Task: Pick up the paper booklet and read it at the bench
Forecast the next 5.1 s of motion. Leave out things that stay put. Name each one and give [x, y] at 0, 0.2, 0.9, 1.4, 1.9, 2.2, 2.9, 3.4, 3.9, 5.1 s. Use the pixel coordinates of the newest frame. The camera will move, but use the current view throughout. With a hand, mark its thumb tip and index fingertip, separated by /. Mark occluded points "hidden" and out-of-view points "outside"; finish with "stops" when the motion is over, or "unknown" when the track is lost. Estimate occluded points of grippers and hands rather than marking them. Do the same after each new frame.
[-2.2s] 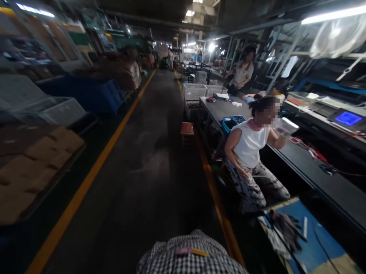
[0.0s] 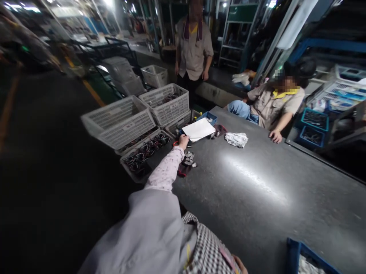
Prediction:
white paper booklet with brown cover: hidden hidden hidden [229, 205] [230, 206] [229, 206] [227, 206] [226, 205] [222, 203] [221, 203]

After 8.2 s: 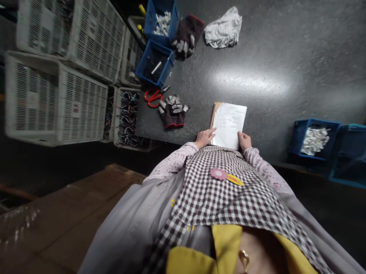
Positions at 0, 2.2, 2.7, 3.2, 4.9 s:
white paper booklet with brown cover: [228, 126] [227, 125] [227, 124] [229, 125] [237, 124]
left hand: [214, 135]/[215, 129] [215, 141]/[215, 129] [214, 139]/[215, 130] [215, 140]/[216, 130] [225, 135]/[231, 133]
right hand: [238, 131]/[238, 138] [234, 130]/[233, 132] [238, 131]/[235, 135] [238, 133]/[237, 138] [246, 137]/[248, 137]

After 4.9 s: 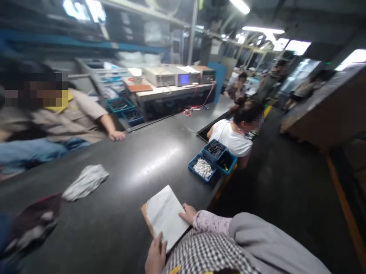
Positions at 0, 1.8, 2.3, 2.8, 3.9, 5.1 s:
white paper booklet with brown cover: [165, 216] [182, 222] [185, 227] [178, 214] [171, 217] [171, 217]
left hand: [164, 243]/[167, 232] [177, 233]/[176, 224] [177, 233]/[175, 225] [174, 227]/[172, 221] [159, 217]/[155, 211] [160, 217]/[155, 210]

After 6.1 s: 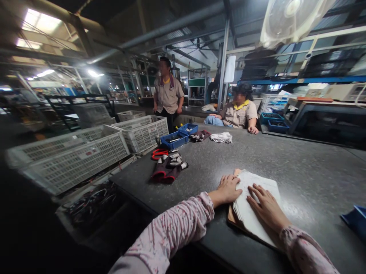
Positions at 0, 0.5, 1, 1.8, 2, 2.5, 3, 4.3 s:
left hand: [242, 192]/[241, 183] [241, 191]/[240, 181] [238, 185]/[238, 179] [241, 186]/[237, 178] [240, 186]/[236, 178] [238, 187]/[239, 180] stops

